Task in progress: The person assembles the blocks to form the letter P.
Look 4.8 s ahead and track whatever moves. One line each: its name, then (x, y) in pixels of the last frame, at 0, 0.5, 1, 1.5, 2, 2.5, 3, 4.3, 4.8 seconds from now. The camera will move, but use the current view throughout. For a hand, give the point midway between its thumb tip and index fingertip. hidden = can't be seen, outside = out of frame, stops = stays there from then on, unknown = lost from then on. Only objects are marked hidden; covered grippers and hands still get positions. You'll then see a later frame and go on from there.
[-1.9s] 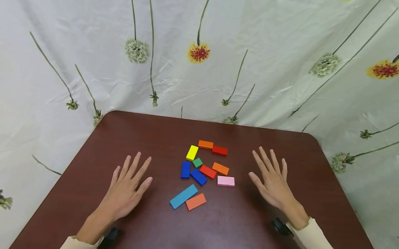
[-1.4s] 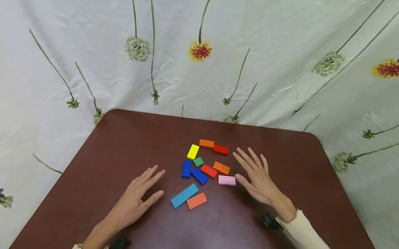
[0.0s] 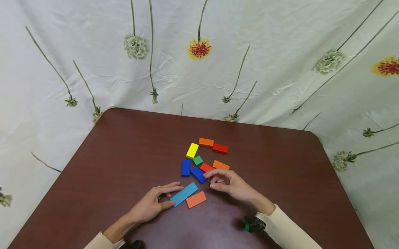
long light blue block: (184, 194) (184, 195) (184, 195) (184, 195) (181, 200) (177, 211) (174, 224) (176, 228) (176, 228)
salmon block: (196, 199) (195, 200) (196, 200) (196, 200) (197, 199) (198, 200) (198, 198) (183, 198) (182, 199)
left hand: (173, 195) (174, 195) (175, 196) (175, 197) (172, 202) (171, 215) (170, 229) stops
right hand: (200, 181) (190, 194) (191, 196) (191, 196) (193, 194) (193, 194) (191, 194) (175, 196) (176, 196)

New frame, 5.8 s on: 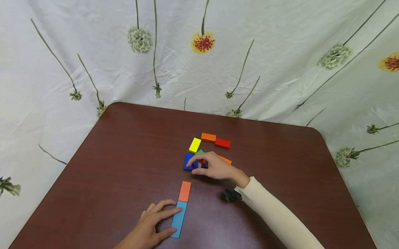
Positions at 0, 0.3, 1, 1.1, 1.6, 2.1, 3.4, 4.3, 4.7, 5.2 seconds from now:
dark blue block: (188, 162) (188, 162) (188, 162) (188, 162) (188, 163) (189, 166) (187, 172) stops
right hand: (182, 170) (183, 160) (179, 165) (179, 165) (180, 165) (181, 168) (180, 172) (179, 176) (178, 173) (178, 171)

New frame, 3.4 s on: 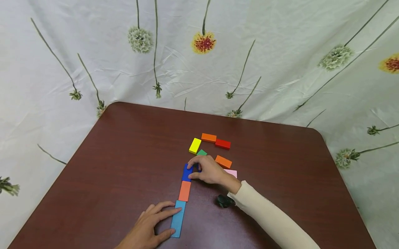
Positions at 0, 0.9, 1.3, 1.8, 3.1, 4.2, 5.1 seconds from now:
yellow block: (195, 145) (195, 145) (195, 145) (195, 145) (195, 146) (189, 150) (189, 154)
right hand: (180, 173) (179, 177) (179, 174) (179, 172) (187, 149) (182, 153) (182, 153)

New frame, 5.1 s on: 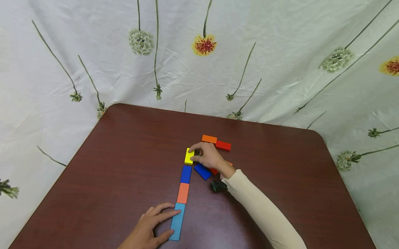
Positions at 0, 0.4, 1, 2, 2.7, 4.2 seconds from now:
dark blue block: (203, 172) (203, 172) (203, 172) (203, 172) (203, 172) (194, 143)
right hand: (182, 155) (182, 156) (181, 158) (188, 164) (194, 175) (184, 144)

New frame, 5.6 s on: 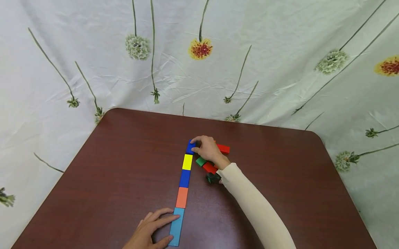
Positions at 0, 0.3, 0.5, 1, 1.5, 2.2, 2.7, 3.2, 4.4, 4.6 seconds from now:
right hand: (183, 146) (182, 147) (182, 147) (181, 147) (182, 147) (194, 143) (199, 145) stops

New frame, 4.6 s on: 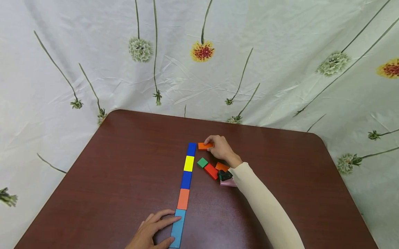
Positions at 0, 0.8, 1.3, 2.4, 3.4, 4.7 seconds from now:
right hand: (198, 147) (196, 148) (196, 148) (198, 147) (215, 152) (209, 154)

